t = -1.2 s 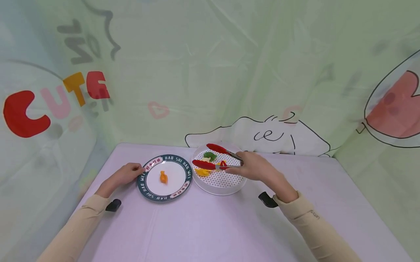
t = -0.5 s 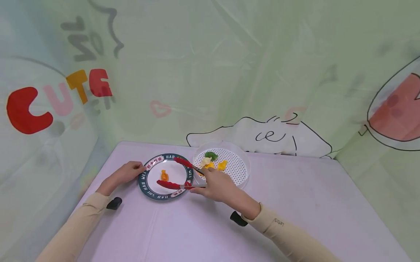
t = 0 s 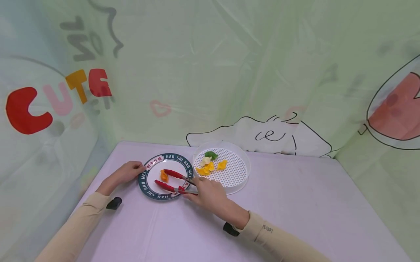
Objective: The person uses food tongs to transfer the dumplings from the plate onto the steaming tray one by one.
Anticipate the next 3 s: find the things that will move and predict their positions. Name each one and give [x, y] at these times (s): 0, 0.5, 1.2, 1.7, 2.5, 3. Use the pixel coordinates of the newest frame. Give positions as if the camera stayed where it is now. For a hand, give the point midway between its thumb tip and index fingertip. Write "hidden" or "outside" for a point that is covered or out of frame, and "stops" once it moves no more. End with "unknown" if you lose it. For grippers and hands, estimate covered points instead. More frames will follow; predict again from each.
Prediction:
red-tipped metal food tongs: [179, 184] [180, 183] [195, 177] [223, 173] [238, 177] [235, 169]
orange dumpling: [164, 176] [163, 176] [176, 169] [204, 163] [221, 172] [222, 173]
right hand: [198, 190] [198, 190] [213, 187] [240, 181] [258, 185] [255, 180]

